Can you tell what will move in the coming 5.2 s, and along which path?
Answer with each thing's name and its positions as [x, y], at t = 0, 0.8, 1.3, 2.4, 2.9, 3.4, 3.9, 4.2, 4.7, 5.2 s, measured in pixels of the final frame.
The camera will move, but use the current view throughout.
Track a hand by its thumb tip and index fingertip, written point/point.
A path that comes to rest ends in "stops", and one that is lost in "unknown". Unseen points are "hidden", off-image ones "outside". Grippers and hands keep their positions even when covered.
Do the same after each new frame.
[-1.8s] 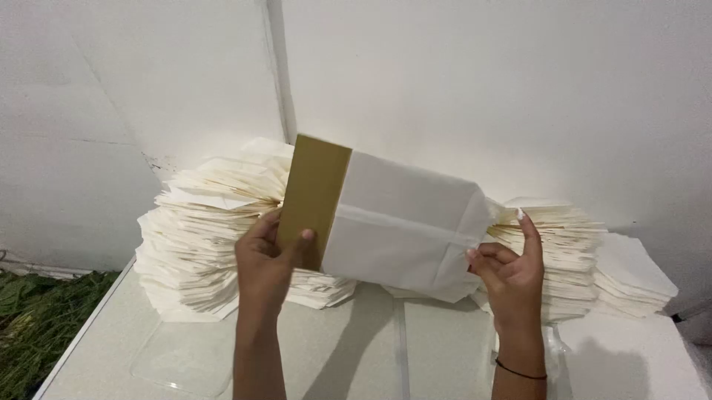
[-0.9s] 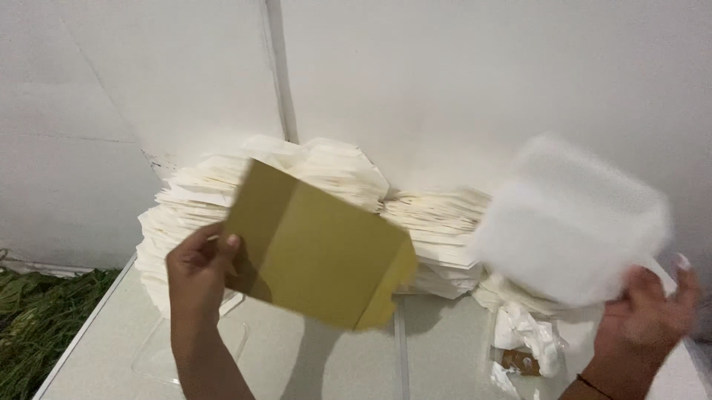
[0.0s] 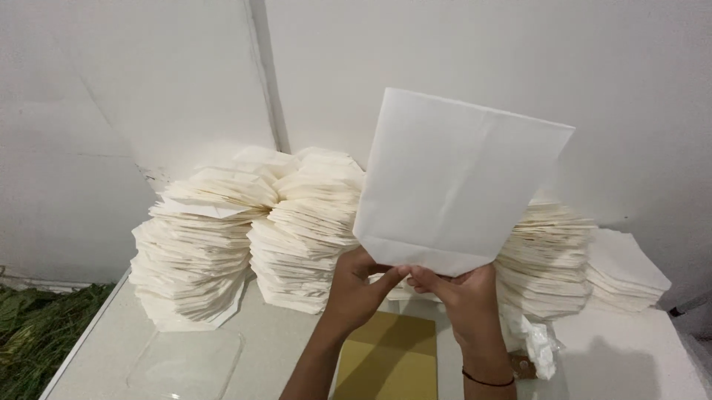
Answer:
white paper bag: [454, 183] [426, 168] [416, 170] [396, 177] [425, 198] [461, 232] [427, 270] [396, 294] [392, 313] [386, 315]
left hand: [409, 267]/[410, 267] [399, 262]/[379, 248] [406, 268]/[396, 264] [401, 260]/[391, 252] [414, 283]/[388, 235] [419, 304]/[405, 250] [368, 263]/[354, 286] [376, 275]/[380, 271] [382, 275]/[383, 282] [363, 268]/[367, 265]
right hand: [413, 267]/[422, 253] [415, 263]/[444, 229] [418, 259]/[456, 226] [403, 258]/[422, 223] [464, 241]/[473, 229] [533, 240]/[528, 237] [464, 274]/[548, 236] [409, 287]/[428, 250] [419, 280]/[458, 237] [421, 282]/[454, 237]

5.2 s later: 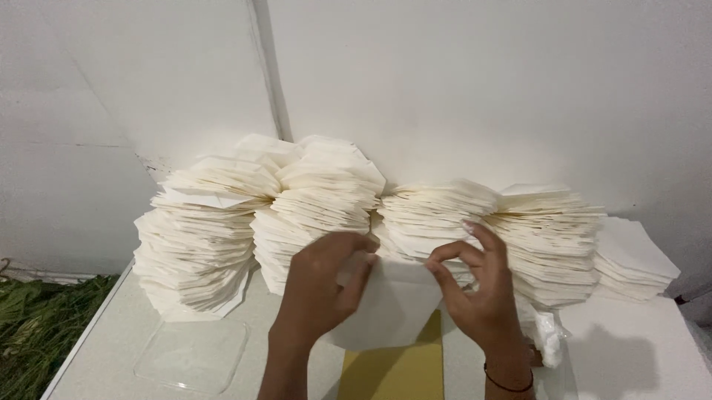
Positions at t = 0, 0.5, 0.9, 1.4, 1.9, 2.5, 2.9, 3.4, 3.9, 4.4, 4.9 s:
white paper bag: [393, 302] [403, 296] [401, 289] [399, 307] [391, 300] [334, 280] [388, 304] [371, 297] [392, 300] [402, 300] [402, 292]
left hand: [369, 255]/[373, 252] [387, 268]/[393, 271] [384, 263]/[385, 271] [390, 270]/[396, 274] [370, 265]/[377, 262] [288, 238]/[293, 239] [380, 267]/[383, 256] [332, 249]/[338, 250] [376, 265]/[380, 264] [381, 259]/[379, 266] [379, 254]/[378, 257]
right hand: [427, 269]/[462, 222] [420, 271]/[447, 242] [419, 266]/[448, 235] [410, 272]/[427, 250] [402, 270]/[433, 235] [437, 248]/[439, 246] [391, 276]/[429, 222] [438, 269]/[461, 216] [420, 272]/[418, 249] [427, 263]/[464, 224] [431, 259]/[474, 223]

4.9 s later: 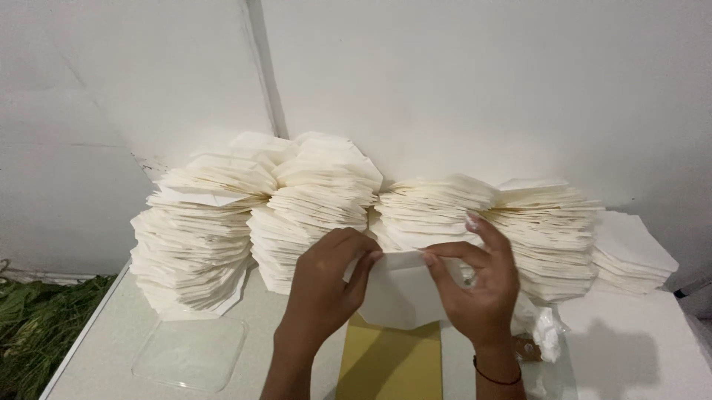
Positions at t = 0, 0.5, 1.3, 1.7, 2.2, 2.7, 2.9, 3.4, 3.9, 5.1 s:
white paper bag: [398, 289] [399, 296] [397, 296] [396, 289] [399, 287] [400, 286] [408, 280] [428, 274] [487, 210] [381, 165]
left hand: [375, 251]/[375, 254] [388, 252]/[388, 260] [385, 255]/[388, 264] [377, 250]/[377, 255] [383, 252]/[381, 255] [391, 253]/[386, 260] [381, 250]/[378, 256] [348, 237]/[352, 247] [384, 281]/[382, 244] [384, 257]/[367, 235]
right hand: [428, 256]/[471, 219] [411, 264]/[438, 223] [402, 270]/[427, 225] [417, 262]/[453, 218] [418, 262]/[451, 224] [412, 262]/[448, 225] [436, 253]/[476, 222] [502, 242]/[560, 215] [531, 231]/[559, 223] [470, 235]/[502, 205]

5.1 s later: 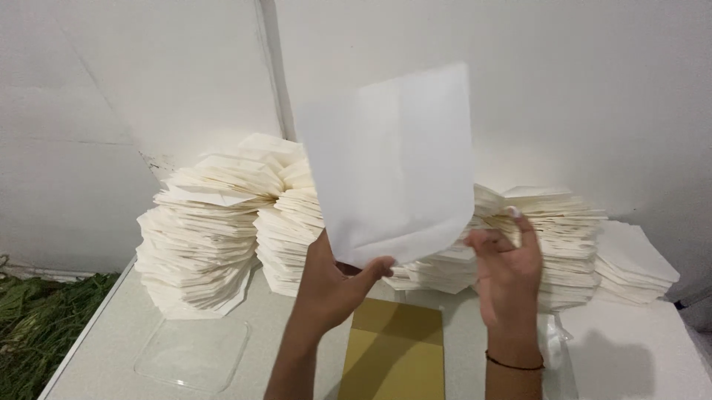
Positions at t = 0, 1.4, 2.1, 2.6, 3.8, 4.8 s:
white paper bag: [392, 169] [407, 316] [349, 272] [409, 311] [410, 297] [409, 294]
left hand: [392, 260]/[375, 237] [404, 269]/[404, 270] [307, 236]/[309, 240] [405, 265]/[406, 269] [382, 261]/[384, 265] [403, 261]/[399, 268]
right hand: [476, 240]/[509, 211] [415, 272]/[449, 225] [485, 247]/[529, 216] [423, 272]/[462, 230] [428, 267]/[474, 221] [415, 270]/[450, 231]

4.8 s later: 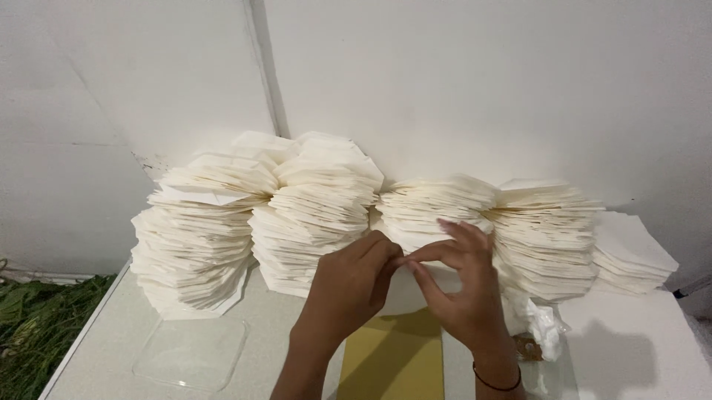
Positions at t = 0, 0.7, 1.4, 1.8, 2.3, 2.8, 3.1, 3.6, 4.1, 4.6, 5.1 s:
white paper bag: [403, 289] [404, 287] [408, 293] [419, 285] [448, 271] [440, 285] [445, 277] [502, 179] [410, 153] [408, 151] [397, 152]
left hand: [396, 256]/[392, 263] [378, 258]/[379, 254] [392, 257]/[399, 264] [387, 256]/[391, 258] [362, 243]/[359, 244] [398, 259]/[390, 267] [372, 246]/[369, 254] [397, 293]/[394, 251] [412, 251]/[404, 246] [411, 254]/[402, 252] [360, 230]/[369, 227]
right hand: [409, 265]/[443, 224] [429, 256]/[467, 214] [413, 268]/[449, 217] [442, 251]/[491, 225] [529, 236]/[591, 226] [480, 244]/[538, 222] [521, 235]/[586, 229] [541, 234]/[560, 238] [447, 239]/[471, 206] [429, 245]/[458, 205] [485, 231]/[522, 207]

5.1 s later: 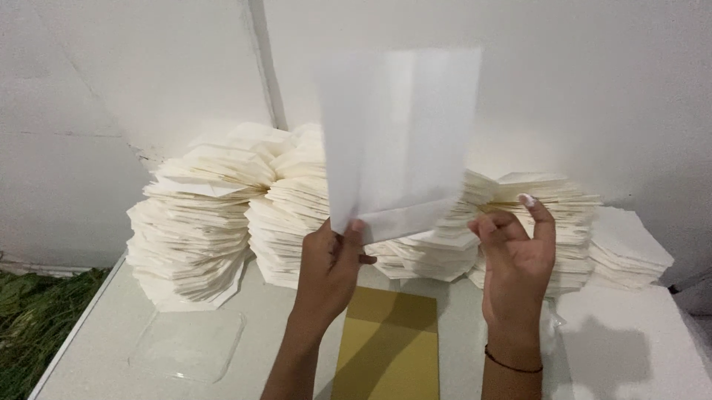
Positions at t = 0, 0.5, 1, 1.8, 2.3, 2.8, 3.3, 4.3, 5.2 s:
white paper bag: [397, 144] [481, 164] [437, 156] [385, 186] [377, 174] [428, 191] [435, 215] [409, 259] [410, 274]
left hand: [359, 223]/[367, 220] [438, 262]/[409, 213] [418, 245]/[361, 198] [409, 250]/[319, 203] [407, 246]/[399, 242] [420, 279]/[402, 229] [400, 286]/[393, 237] [402, 258]/[402, 256] [388, 255]/[390, 256]
right hand: [485, 225]/[522, 201] [427, 245]/[481, 203] [446, 241]/[503, 185] [459, 228]/[487, 196] [434, 235]/[453, 197] [493, 216]/[493, 201] [531, 214]/[528, 210] [420, 262]/[488, 206] [435, 255]/[498, 212]

